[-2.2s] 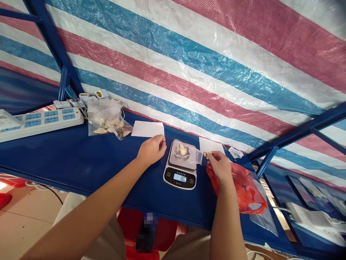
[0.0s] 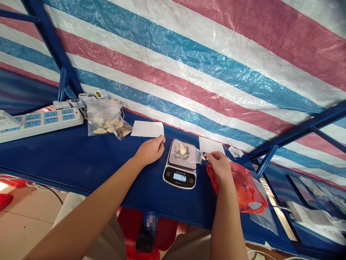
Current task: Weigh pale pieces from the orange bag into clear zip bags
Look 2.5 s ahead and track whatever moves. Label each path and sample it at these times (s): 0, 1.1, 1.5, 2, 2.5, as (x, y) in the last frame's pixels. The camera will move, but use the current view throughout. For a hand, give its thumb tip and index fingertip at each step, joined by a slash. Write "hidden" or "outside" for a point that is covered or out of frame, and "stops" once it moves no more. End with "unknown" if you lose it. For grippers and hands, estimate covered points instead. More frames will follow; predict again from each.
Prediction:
small pale piece: (204, 157) (203, 158) (195, 157) stops

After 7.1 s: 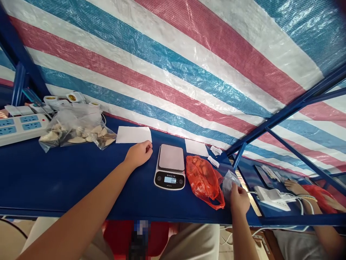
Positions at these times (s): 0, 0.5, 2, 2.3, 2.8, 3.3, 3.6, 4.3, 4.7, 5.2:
clear zip bag: (230, 183) (238, 186) (202, 234) (199, 235) (199, 227) (198, 225) (199, 225) (203, 218) (204, 221) (202, 226)
left hand: (150, 150)/(151, 150) (149, 148)/(149, 149) (207, 214)/(206, 225) (202, 216)/(203, 224) (201, 223)/(195, 217) (204, 224)/(202, 215) (203, 224)/(203, 213) (198, 212)/(202, 204) (203, 229)/(213, 208) unknown
right hand: (232, 184)/(231, 189) (235, 185)/(233, 187) (210, 215)/(207, 226) (207, 210)/(205, 218) (207, 218)/(208, 229) (206, 207)/(205, 216) (208, 208)/(208, 213) (209, 211)/(214, 219) (207, 220)/(205, 213) (202, 222)/(202, 215)

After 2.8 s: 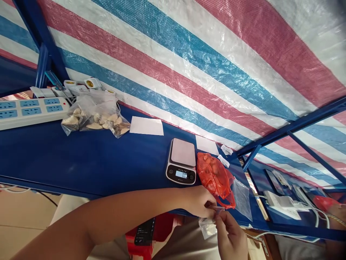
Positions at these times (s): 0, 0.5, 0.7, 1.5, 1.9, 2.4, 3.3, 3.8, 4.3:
clear zip bag: (210, 223) (209, 221) (210, 221) (214, 215) (214, 218) (212, 222) (225, 226) (233, 229) (211, 227)
left hand: (212, 219)/(206, 213) (216, 221)/(213, 212) (215, 221)/(214, 210) (210, 209)/(214, 201) (215, 226)/(226, 207) unknown
right hand: (218, 215)/(218, 226) (218, 205)/(215, 213) (219, 206)/(217, 210) (220, 209)/(224, 217) (217, 217)/(214, 210) (213, 219)/(211, 212) unknown

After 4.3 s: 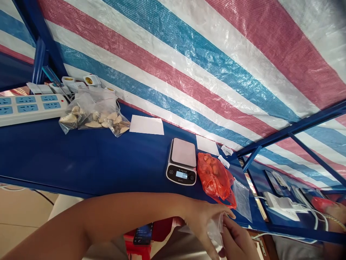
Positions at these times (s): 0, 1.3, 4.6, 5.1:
clear zip bag: (212, 230) (203, 223) (201, 220) (201, 220)
left hand: outside/(234, 216) (210, 250)/(222, 222) (215, 241)/(220, 215) (215, 239)/(219, 213)

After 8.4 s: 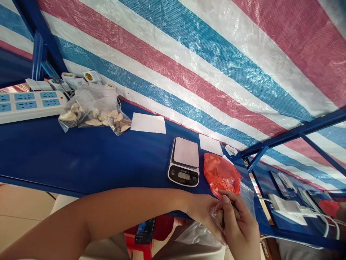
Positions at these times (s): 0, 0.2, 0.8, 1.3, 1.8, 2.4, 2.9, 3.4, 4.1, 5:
clear zip bag: (200, 233) (200, 233) (202, 229) (202, 229) (203, 229) (204, 227) (203, 228) (203, 226) (204, 222) (203, 227)
handful of pale pieces: (221, 214) (221, 216) (199, 236) (196, 235) (197, 233) (198, 232) (197, 232) (197, 231) (198, 229) (195, 231)
few pale pieces: hidden hidden hidden hidden hidden hidden hidden hidden (238, 193) (222, 213)
left hand: (224, 258)/(230, 237) outside/(227, 234) (224, 251)/(228, 228) (220, 249)/(227, 230) (216, 248)/(231, 228) (213, 250)/(231, 226) (216, 250)/(231, 226) (218, 248)/(231, 226) (223, 239)/(230, 218) (223, 241)/(229, 227)
right hand: (224, 199)/(219, 195) (228, 199)/(222, 195) (238, 202)/(231, 197) (225, 217)/(220, 206) (241, 202)/(241, 197) (239, 172)/(235, 182) unknown

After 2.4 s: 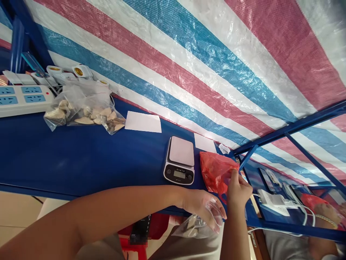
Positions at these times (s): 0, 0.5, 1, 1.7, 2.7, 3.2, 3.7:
clear zip bag: (199, 223) (198, 224) (198, 222) (199, 219) (198, 223) (197, 211) (212, 181)
handful of pale pieces: (193, 228) (192, 228) (192, 228) (193, 225) (191, 228) (186, 213) (202, 190)
few pale pieces: hidden hidden hidden (231, 189) (216, 209) (204, 208) (205, 192)
left hand: (208, 244)/(224, 221) (211, 244)/(224, 220) (213, 242)/(224, 220) (217, 233)/(223, 213) (217, 235)/(223, 221) (216, 185)/(229, 203) (217, 191)/(215, 199)

